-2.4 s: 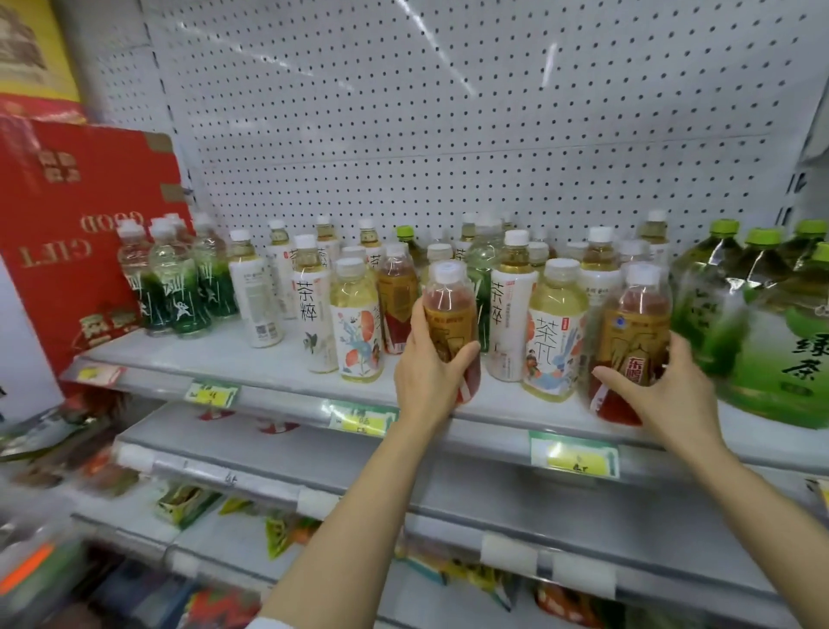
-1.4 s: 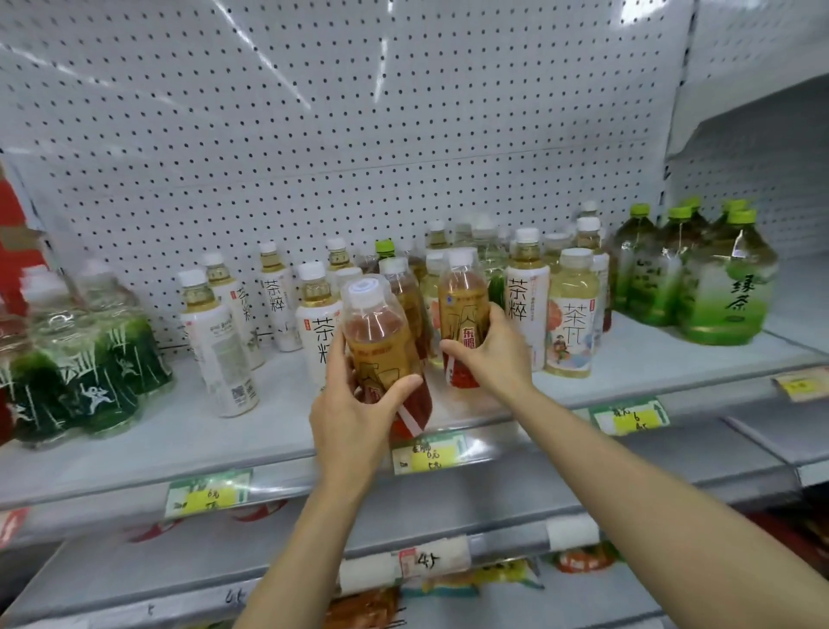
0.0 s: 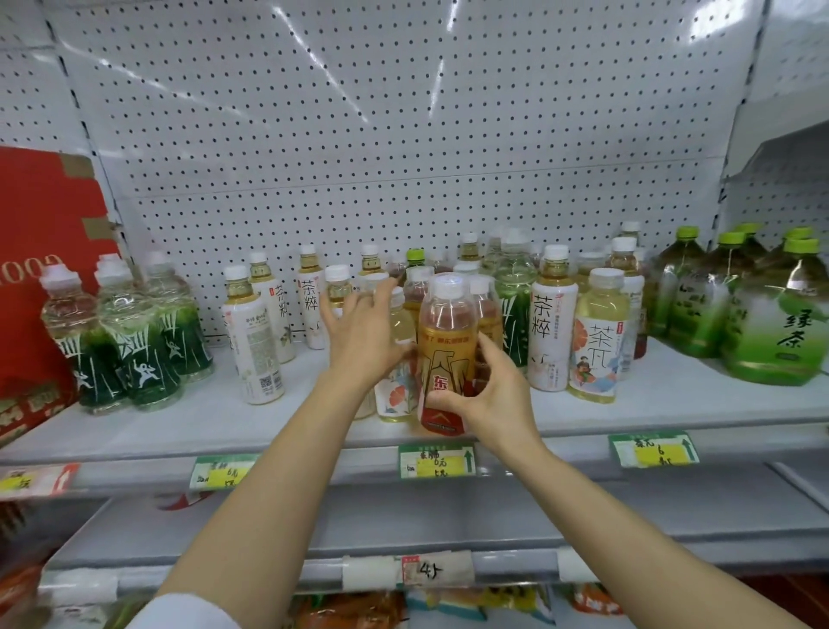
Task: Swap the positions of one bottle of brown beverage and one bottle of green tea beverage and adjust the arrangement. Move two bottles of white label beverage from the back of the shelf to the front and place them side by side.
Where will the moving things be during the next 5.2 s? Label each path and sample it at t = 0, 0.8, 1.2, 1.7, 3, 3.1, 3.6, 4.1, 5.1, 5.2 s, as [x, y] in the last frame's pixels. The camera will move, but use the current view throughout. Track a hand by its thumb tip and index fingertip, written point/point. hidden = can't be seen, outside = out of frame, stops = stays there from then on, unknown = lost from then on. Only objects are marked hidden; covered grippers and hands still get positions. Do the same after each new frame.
brown drink bottle with gold and red label: [447, 354] [416, 349] stops
white label tea bottle: [552, 319] [552, 319] [552, 319] [553, 323] [340, 344] [290, 352] [170, 352] [186, 355] stops
white label tea bottle: [626, 301] [626, 301] [626, 301] [626, 301] [684, 296] [688, 295] [385, 356] [246, 348] [247, 357] [247, 357]
left hand: [422, 338]/[391, 275] [384, 334]/[366, 276] [397, 312]/[372, 273] [572, 257]/[542, 245] [293, 232]/[305, 247] [244, 246]/[254, 255] [149, 273]/[146, 272] [179, 291]/[166, 286] [249, 248]/[257, 233] [265, 261]/[273, 246]
right hand: [425, 393]/[460, 334] [401, 377]/[437, 344] [476, 365]/[491, 341] [610, 341]/[637, 312] unknown

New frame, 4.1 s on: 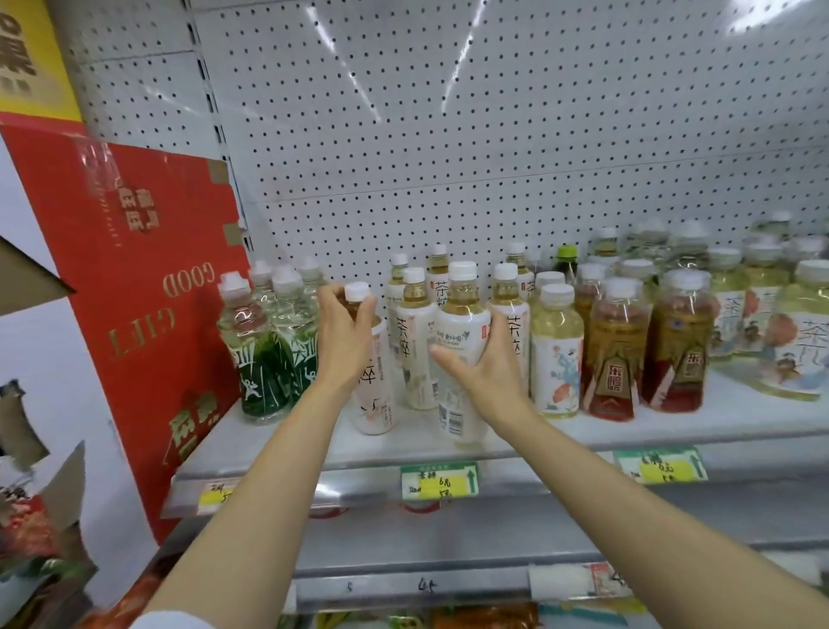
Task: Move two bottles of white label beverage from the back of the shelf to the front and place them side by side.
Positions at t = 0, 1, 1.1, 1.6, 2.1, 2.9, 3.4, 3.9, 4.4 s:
white label tea bottle: [461, 353] [436, 361] stops
white label tea bottle: [417, 340] [417, 340] [417, 340] [417, 340] [417, 340] [405, 322] [410, 306] [408, 303] [407, 300]
white label tea bottle: [400, 311] [400, 311] [400, 311] [405, 297] [408, 294] hidden hidden hidden [411, 282]
white label tea bottle: [509, 331] [509, 331] [509, 331] [509, 331] [509, 331] [474, 320] [451, 310] [450, 309] [446, 293]
left hand: [371, 296]/[353, 290] [399, 249]/[399, 234] [409, 262]/[407, 246] [402, 265]/[412, 261] [413, 260]/[421, 249] [422, 281]/[411, 272] [422, 271]/[406, 261] [420, 269]/[402, 261] [355, 265]/[337, 245]
right hand: [426, 346]/[467, 309] [455, 226]/[458, 217] [453, 235]/[456, 225] [429, 258]/[430, 247] [429, 255]/[432, 240] [474, 276]/[472, 268] [447, 267]/[443, 253] [446, 267]/[445, 255] [451, 308]/[461, 274]

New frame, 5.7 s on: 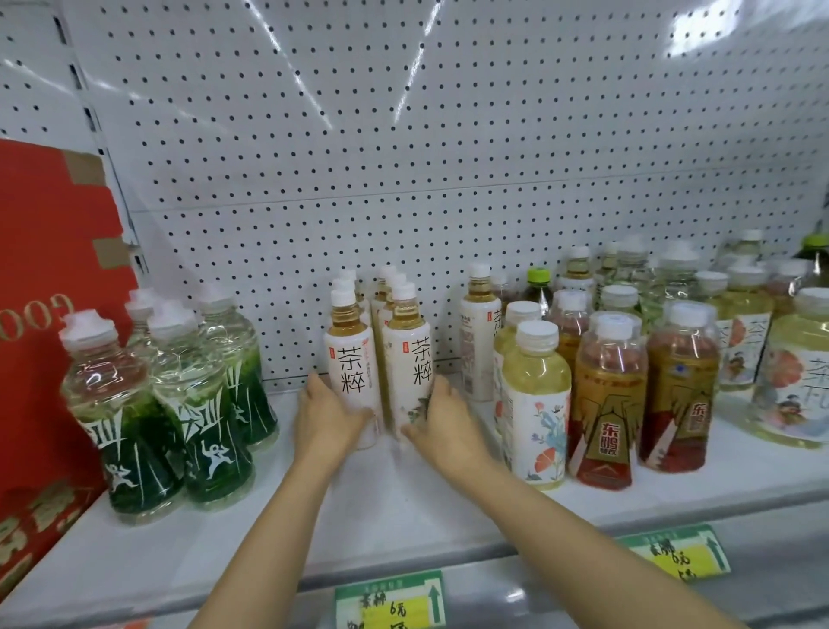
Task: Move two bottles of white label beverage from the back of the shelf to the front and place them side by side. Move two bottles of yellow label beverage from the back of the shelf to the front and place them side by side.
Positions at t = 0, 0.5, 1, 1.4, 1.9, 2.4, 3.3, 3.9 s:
white label tea bottle: [481, 333] [480, 335] [477, 267] [394, 277] [346, 396] [357, 397] stops
left hand: [369, 409]/[320, 375] [489, 254]/[475, 241] [486, 205]/[470, 189] [382, 185]/[390, 158] [351, 322]/[365, 300] [359, 325]/[368, 302] [565, 403]/[519, 345] [562, 407]/[505, 350]
right hand: [402, 425]/[428, 387] [518, 309]/[525, 299] [534, 362]/[524, 322] [530, 368]/[527, 324] [516, 394]/[526, 323] [554, 407]/[540, 325] [615, 393]/[617, 315] [632, 390]/[626, 306]

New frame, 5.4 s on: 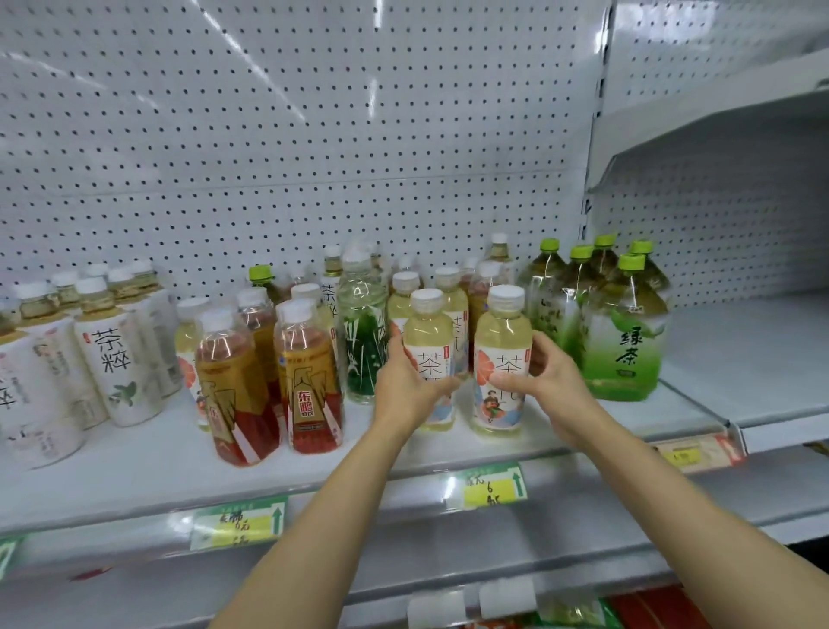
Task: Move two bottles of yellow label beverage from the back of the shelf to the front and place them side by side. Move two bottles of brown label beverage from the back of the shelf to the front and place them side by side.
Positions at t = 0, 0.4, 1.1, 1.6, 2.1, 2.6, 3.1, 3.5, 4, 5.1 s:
yellow tea bottle with fruit label: [430, 361] [422, 351] [419, 343] stops
yellow tea bottle with fruit label: [501, 361] [468, 343] [464, 336] stops
brown drink bottle with gold and red label: [490, 311] [490, 311] [490, 311] [515, 320] [556, 346] [519, 347] [376, 395] [288, 405] [84, 410] [142, 400]
brown drink bottle with gold and red label: hidden hidden hidden [480, 291] [478, 299] [430, 172] [180, 368] [114, 403] [59, 414] [60, 414]
yellow tea bottle with fruit label: [197, 363] [197, 363] [197, 363] [197, 363] [197, 363] [197, 363] [197, 363] [197, 363] [197, 363] [192, 341]
left hand: [461, 383]/[414, 334] [451, 367]/[403, 334] [439, 360]/[419, 286] [469, 260]/[446, 243] [489, 275]/[473, 266] [374, 73]/[382, 90] [126, 252]/[141, 245] [84, 301]/[108, 291] [21, 328]/[53, 319] [196, 293]/[207, 282]
right hand: [488, 384]/[502, 338] [460, 364]/[466, 325] [477, 294]/[487, 250] [497, 304]/[519, 250] [540, 326]/[567, 251] [519, 300]/[538, 254] [355, 337]/[380, 282] [268, 349]/[293, 301] [59, 379]/[67, 308] [277, 257]/[281, 237]

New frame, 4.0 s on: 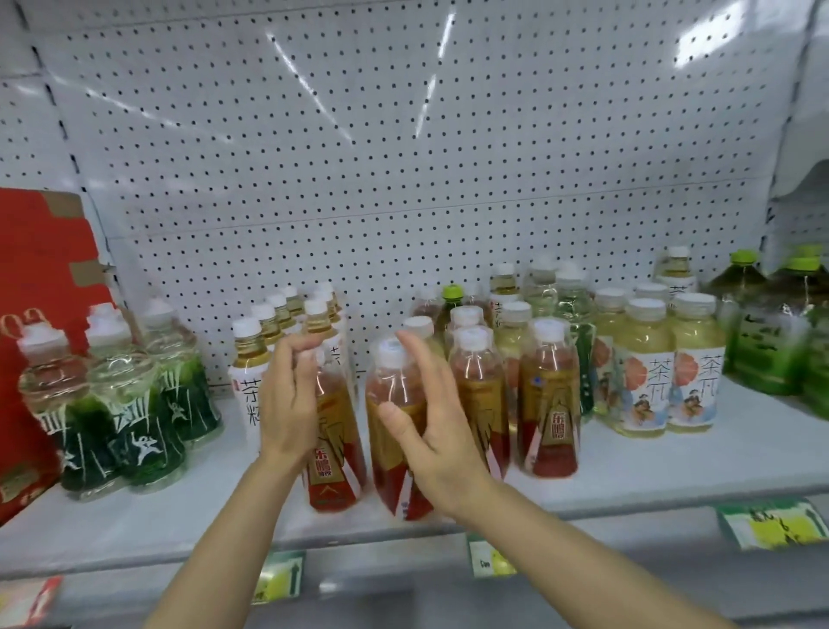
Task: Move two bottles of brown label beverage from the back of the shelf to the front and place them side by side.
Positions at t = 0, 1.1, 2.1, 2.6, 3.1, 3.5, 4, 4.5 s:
brown drink bottle with gold and red label: [400, 429] [391, 412] stops
yellow tea bottle with fruit label: [420, 370] [416, 360] [430, 190] [674, 329] [685, 391] [663, 391] [665, 389] [681, 390]
yellow tea bottle with fruit label: [516, 357] [516, 357] [598, 224] [774, 346] [744, 390] [736, 386] stops
left hand: [306, 348]/[322, 339] [422, 313]/[421, 302] [403, 74]/[397, 90] [660, 214]/[646, 208] [675, 320]/[648, 302] [699, 400]/[646, 366] [699, 400]/[634, 363] [649, 327]/[574, 271]
right hand: [383, 398]/[397, 329] [515, 276]/[508, 255] [601, 124]/[604, 119] [760, 240]/[751, 233] [717, 322]/[708, 311] [716, 393]/[729, 343] [719, 385]/[726, 345] [764, 314]/[734, 286]

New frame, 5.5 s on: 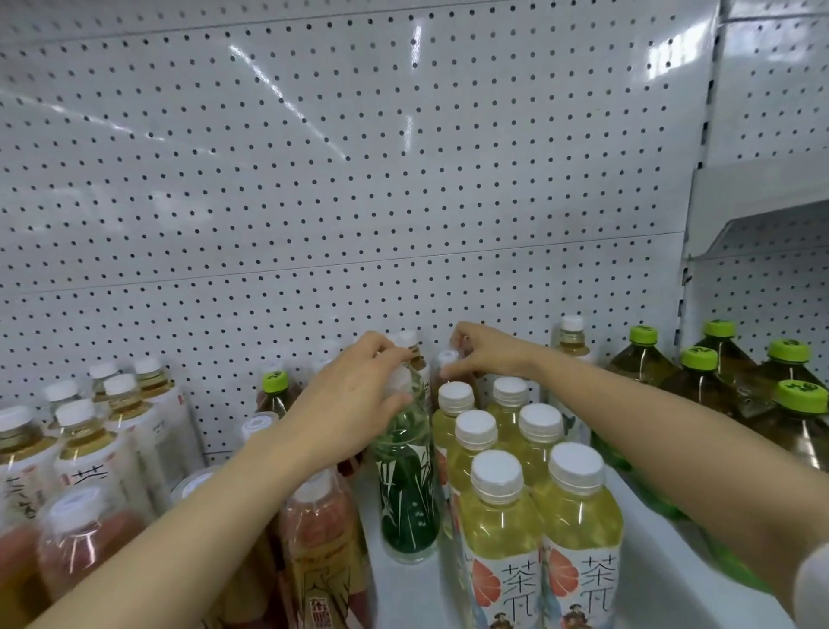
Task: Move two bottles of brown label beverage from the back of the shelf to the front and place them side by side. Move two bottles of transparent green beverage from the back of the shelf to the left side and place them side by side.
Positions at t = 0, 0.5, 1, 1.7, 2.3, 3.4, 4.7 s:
brown drink bottle with gold and red label: [452, 389] [477, 340] [516, 307] [408, 574] [395, 585] stops
clear sports bottle with green label: [405, 467] [405, 467] [405, 467] [405, 467] [405, 467] [388, 370] outside
clear sports bottle with green label: hidden hidden hidden hidden [315, 454] [388, 399] outside
left hand: [414, 385]/[416, 339] [406, 380]/[413, 343] [405, 391]/[402, 335] [329, 517]/[322, 442] [317, 528]/[323, 443] [403, 365]/[384, 354] outside
right hand: [440, 378]/[455, 354] [473, 276]/[488, 261] [527, 163]/[516, 199] [395, 481]/[402, 446] [379, 511]/[395, 456] [381, 318]/[410, 281] outside

